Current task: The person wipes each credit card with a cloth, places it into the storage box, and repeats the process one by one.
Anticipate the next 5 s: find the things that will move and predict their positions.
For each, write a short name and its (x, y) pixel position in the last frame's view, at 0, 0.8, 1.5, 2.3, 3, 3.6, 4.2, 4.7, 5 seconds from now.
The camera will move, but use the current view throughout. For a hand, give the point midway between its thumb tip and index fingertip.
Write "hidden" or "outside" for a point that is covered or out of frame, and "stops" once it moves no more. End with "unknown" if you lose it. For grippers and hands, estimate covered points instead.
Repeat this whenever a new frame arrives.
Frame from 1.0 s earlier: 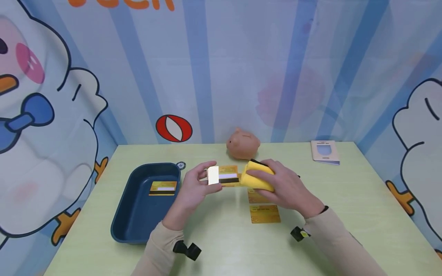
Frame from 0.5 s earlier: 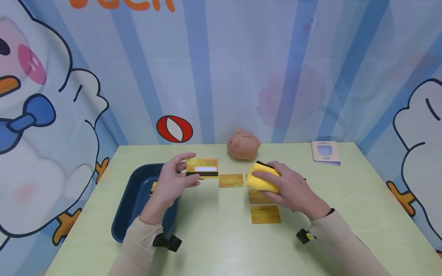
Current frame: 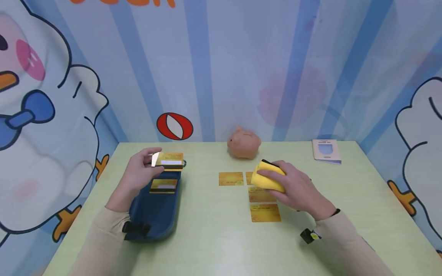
gold credit card: (168, 161) (163, 183) (163, 185) stops
left hand: (167, 156) (161, 174) (158, 174) (170, 160) (224, 169) (224, 170) (224, 170) (223, 172) (223, 173)

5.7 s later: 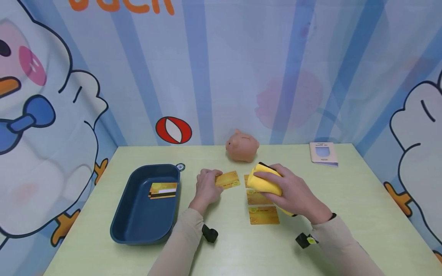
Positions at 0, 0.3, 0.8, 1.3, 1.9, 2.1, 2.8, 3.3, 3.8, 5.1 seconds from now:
yellow cloth with black trim: (264, 179) (265, 179) (265, 179) (264, 178) (253, 176) (248, 175) (239, 178) (242, 177) (251, 176) (266, 175)
left hand: (222, 177) (223, 177) (221, 176) (221, 174) (229, 175) (232, 175) (238, 177) (236, 173) (232, 172) (227, 171)
right hand: (255, 181) (255, 181) (255, 181) (254, 180) (244, 178) (240, 178) (233, 181) (236, 179) (244, 178) (257, 177)

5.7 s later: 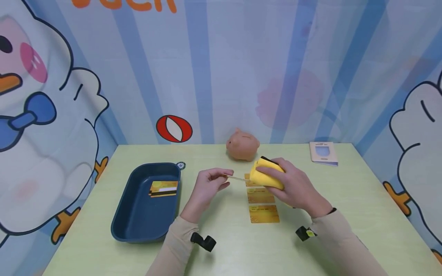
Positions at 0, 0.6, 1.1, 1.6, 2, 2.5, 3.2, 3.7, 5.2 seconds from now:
yellow cloth with black trim: (267, 173) (267, 173) (264, 171) (244, 171) (238, 174) (236, 175) (242, 174) (250, 172) (263, 173)
gold credit card: (235, 178) (236, 173) (236, 173) hidden hidden hidden (226, 173) (231, 171) (226, 175)
right hand: (258, 175) (258, 175) (255, 173) (238, 174) (230, 179) (227, 178) (235, 177) (242, 177) (253, 176)

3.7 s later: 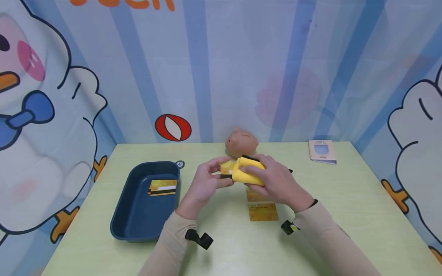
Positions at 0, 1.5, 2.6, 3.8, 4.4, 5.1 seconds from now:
yellow cloth with black trim: (249, 171) (262, 172) (267, 174) (269, 176) (270, 174) (272, 174)
gold credit card: (230, 169) (226, 174) (167, 170) (157, 200) (159, 201) (160, 202)
left hand: (231, 166) (221, 168) (167, 164) (154, 188) (153, 189) (157, 185)
right hand: (241, 175) (253, 175) (256, 178) (258, 178) (260, 177) (262, 176)

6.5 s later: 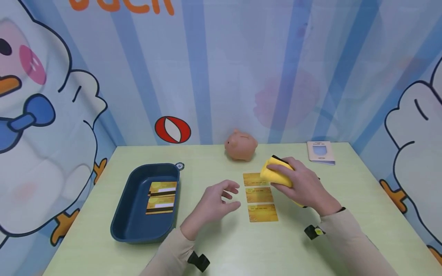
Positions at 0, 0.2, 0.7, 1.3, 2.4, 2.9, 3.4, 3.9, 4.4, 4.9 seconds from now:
yellow cloth with black trim: (277, 172) (278, 172) (276, 173) (275, 174) (274, 174) (273, 174) (274, 173) (268, 173) (247, 179) (243, 179)
gold credit card: (263, 213) (263, 213) (263, 213) (263, 213) (264, 216) (264, 215) (261, 210) (247, 187) hidden hidden
left hand: (238, 190) (244, 196) (250, 205) (251, 207) (251, 208) (251, 209) (251, 203) (238, 182) (238, 177) (238, 176)
right hand: (266, 174) (267, 174) (265, 175) (265, 176) (263, 176) (263, 176) (263, 175) (257, 175) (238, 182) (235, 183)

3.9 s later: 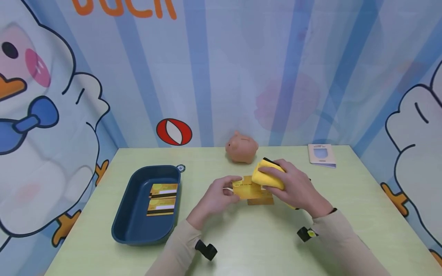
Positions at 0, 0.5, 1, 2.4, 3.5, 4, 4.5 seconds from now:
yellow cloth with black trim: (269, 175) (247, 181) (244, 181) (246, 180) (262, 178) (267, 178) (269, 176)
gold credit card: (247, 189) hidden hidden (230, 180) (234, 179) (236, 182) (238, 181)
left hand: (239, 184) (238, 179) (239, 178) (234, 175) (229, 174) stops
right hand: (258, 177) (239, 184) (235, 184) (238, 183) (254, 180) (258, 179) (260, 177)

